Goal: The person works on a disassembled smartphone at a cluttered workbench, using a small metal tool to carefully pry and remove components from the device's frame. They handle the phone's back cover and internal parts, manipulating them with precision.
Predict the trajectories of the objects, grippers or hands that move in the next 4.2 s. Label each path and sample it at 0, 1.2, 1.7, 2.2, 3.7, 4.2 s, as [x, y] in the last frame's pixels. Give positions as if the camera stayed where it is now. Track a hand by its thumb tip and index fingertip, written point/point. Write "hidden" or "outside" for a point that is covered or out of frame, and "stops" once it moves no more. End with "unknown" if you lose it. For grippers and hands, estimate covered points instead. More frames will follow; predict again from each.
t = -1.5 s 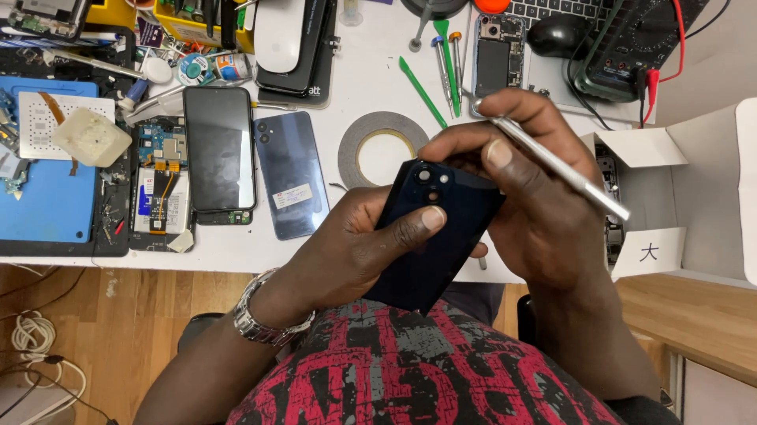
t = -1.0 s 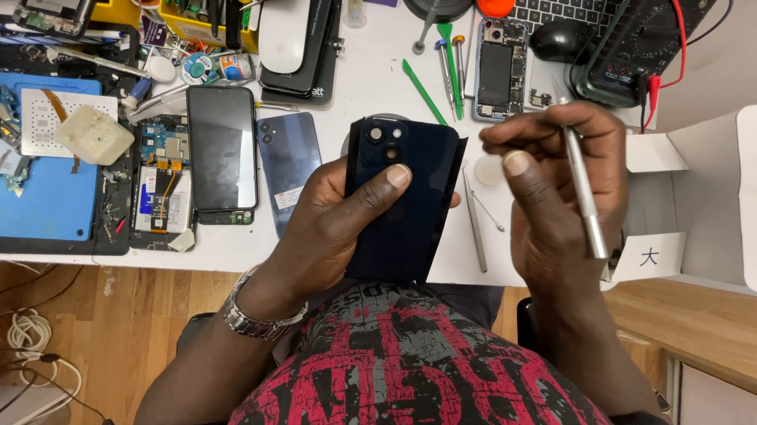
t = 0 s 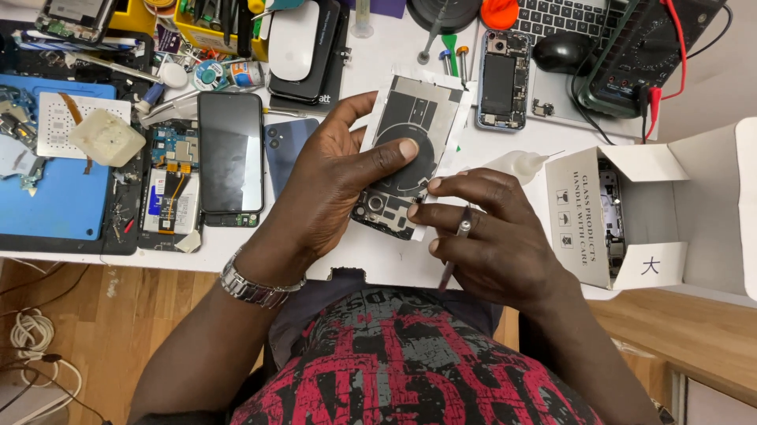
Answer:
dark blue phone back cover: [405, 158] [413, 211] [412, 210] [414, 205] [422, 212] [421, 198]
silver precision knife: [457, 246] [563, 213] [560, 172] [558, 169] [513, 173] [525, 184]
short white tape liner strip: [428, 78] [401, 145] [399, 145] [404, 150] [420, 174] [450, 169]
long white tape liner strip: [374, 124] [454, 197] [455, 202] [456, 194] [453, 201] hidden
left hand: [411, 146]/[392, 95] [434, 165]/[437, 161] [433, 163]/[444, 139] [436, 163]/[451, 190] [445, 192]/[457, 166] [441, 181]/[460, 151]
right hand: [436, 245]/[437, 250] [523, 190]/[549, 160] [533, 144]/[514, 155] [534, 142]/[516, 154] [472, 154]/[465, 161] [460, 168]/[467, 167]

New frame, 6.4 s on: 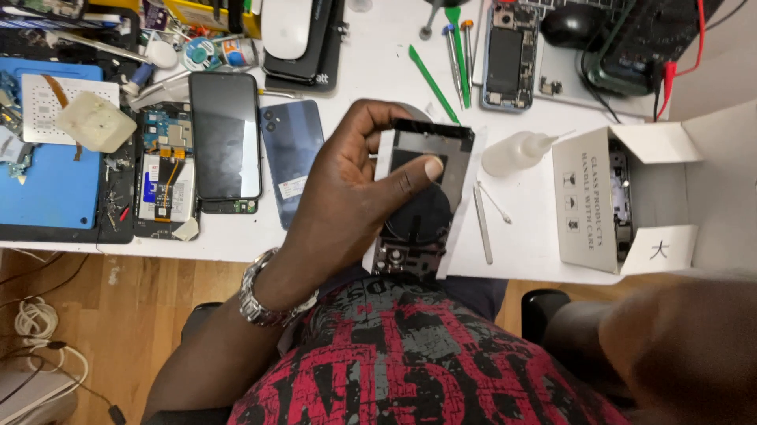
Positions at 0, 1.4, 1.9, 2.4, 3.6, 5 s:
dark blue phone back cover: [419, 201] [431, 237] [431, 236] [437, 231] [428, 232] [430, 211]
silver precision knife: hidden [566, 211] [549, 282] [574, 273] [558, 262] [549, 167]
long white tape liner strip: [465, 201] [480, 244] [460, 251] [468, 245] [465, 242] [471, 206]
left hand: [433, 166]/[416, 130] [412, 177]/[410, 163] [435, 181]/[456, 217] [438, 186]/[462, 201] [430, 179]/[436, 211] [400, 146]/[439, 145]
right hand: [685, 144]/[642, 196] [472, 187]/[478, 169] [458, 216]/[465, 203] [473, 208]/[497, 187] [458, 204]/[474, 192] [465, 155]/[476, 135]

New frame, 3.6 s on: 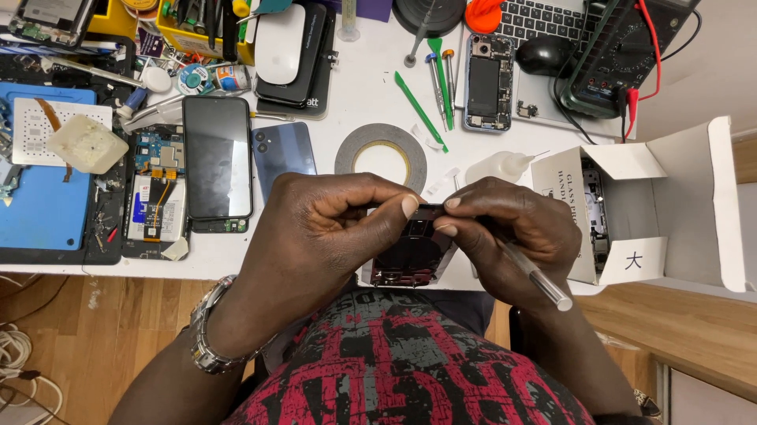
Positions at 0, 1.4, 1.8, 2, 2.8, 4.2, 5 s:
dark blue phone back cover: [413, 248] [415, 228] [414, 226] [412, 222] [420, 225] [392, 118] [382, 126]
silver precision knife: [532, 274] [522, 187] [521, 188] [505, 182] [466, 181] [543, 214] [513, 212]
long white tape liner strip: [447, 257] [452, 223] [453, 228] [452, 216] [409, 170] hidden hidden
left hand: [413, 200]/[419, 229] [385, 170]/[422, 167] [380, 167]/[416, 170] [384, 170]/[413, 169] [410, 191]/[424, 196] [432, 149]/[452, 117] [432, 151]/[441, 118]
right hand: [441, 222]/[455, 210] [446, 176]/[456, 157] [447, 178]/[462, 153] [435, 179]/[454, 147] [425, 186]/[440, 150] [466, 168]/[459, 165] [453, 168]/[459, 166]

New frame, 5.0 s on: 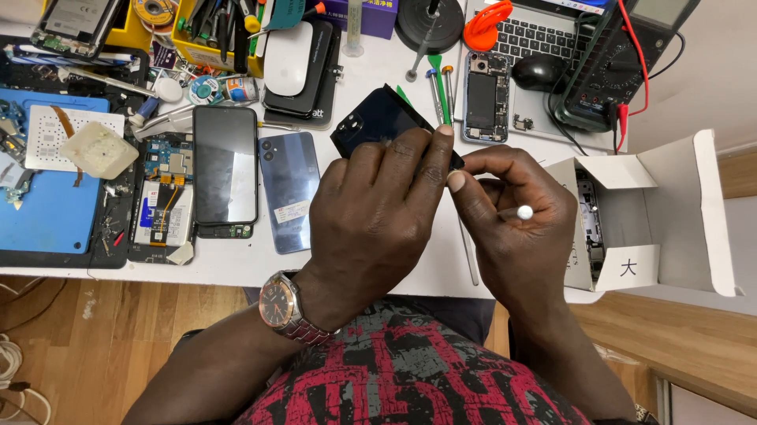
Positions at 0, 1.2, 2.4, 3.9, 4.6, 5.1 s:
silver precision knife: [513, 214] [504, 201] [462, 186] [426, 209] [431, 208] [425, 212]
left hand: [438, 155]/[446, 125] [430, 167]/[446, 136] [423, 167]/[427, 139] [407, 166]/[409, 160] stops
right hand: [456, 173]/[461, 171] [443, 165]/[447, 164] [434, 167]/[435, 170] [420, 170]/[418, 163] [419, 172]/[417, 172] [419, 174]/[418, 174]

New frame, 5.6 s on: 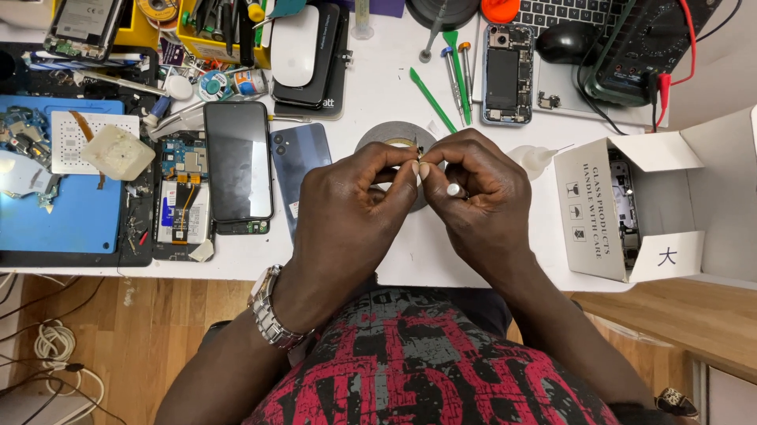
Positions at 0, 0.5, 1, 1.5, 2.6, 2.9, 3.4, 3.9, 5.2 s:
dark blue phone back cover: hidden hidden hidden hidden [400, 168] [387, 175] [323, 146] [249, 128] [390, 179]
silver precision knife: [455, 190] [441, 201] [435, 212] [455, 198] [471, 169] [448, 155] [472, 160] [467, 187] [521, 227]
long white tape liner strip: hidden hidden hidden hidden [420, 151] [413, 142] [395, 137] [442, 177] hidden
left hand: [415, 167]/[417, 156] [408, 169]/[411, 169] [415, 168]/[415, 172] [412, 164]/[411, 168] [405, 176]/[403, 166] [397, 186]/[388, 144] [291, 126]/[299, 127] [208, 102]/[214, 91] [348, 134]/[363, 120]
right hand: [423, 163]/[421, 168] [423, 165]/[420, 172] [427, 167]/[425, 168] [424, 167]/[424, 172] [421, 158]/[420, 163] [414, 162]/[414, 164] [437, 169]/[438, 165] [466, 182]/[468, 192] [479, 176]/[476, 170]

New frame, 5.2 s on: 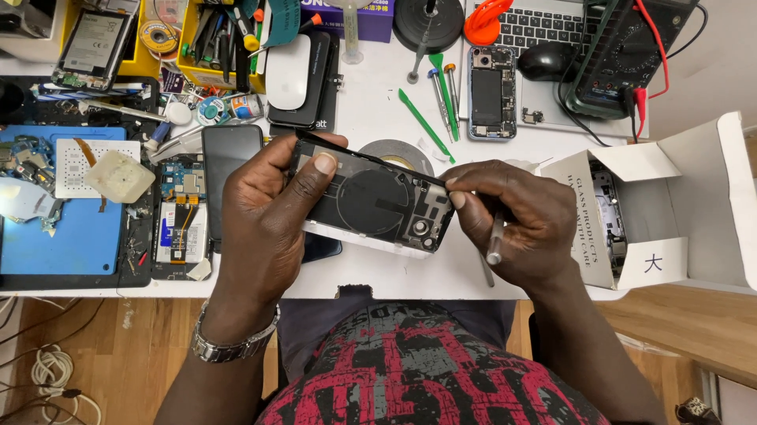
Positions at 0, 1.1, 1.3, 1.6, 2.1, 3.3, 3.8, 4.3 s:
dark blue phone back cover: [371, 197] [405, 234] [405, 232] [401, 233] [392, 244] [395, 245] [396, 238] [398, 245]
silver precision knife: [497, 238] [474, 137] [474, 138] [464, 148] [441, 173] [492, 178] [514, 154] [478, 163]
left hand: [329, 157]/[344, 143] [403, 195]/[396, 185] [404, 195]/[399, 183] [408, 198]/[406, 182] [407, 188]/[402, 200] [392, 178]/[399, 183] [409, 197]/[414, 188] [423, 218]/[417, 196]
right hand: [456, 191]/[453, 186] [427, 164]/[422, 177] [423, 171]/[423, 177] [416, 177]/[417, 163] [404, 189]/[408, 182] [424, 184]/[415, 168] [445, 172]/[428, 169] [425, 191]/[424, 194]

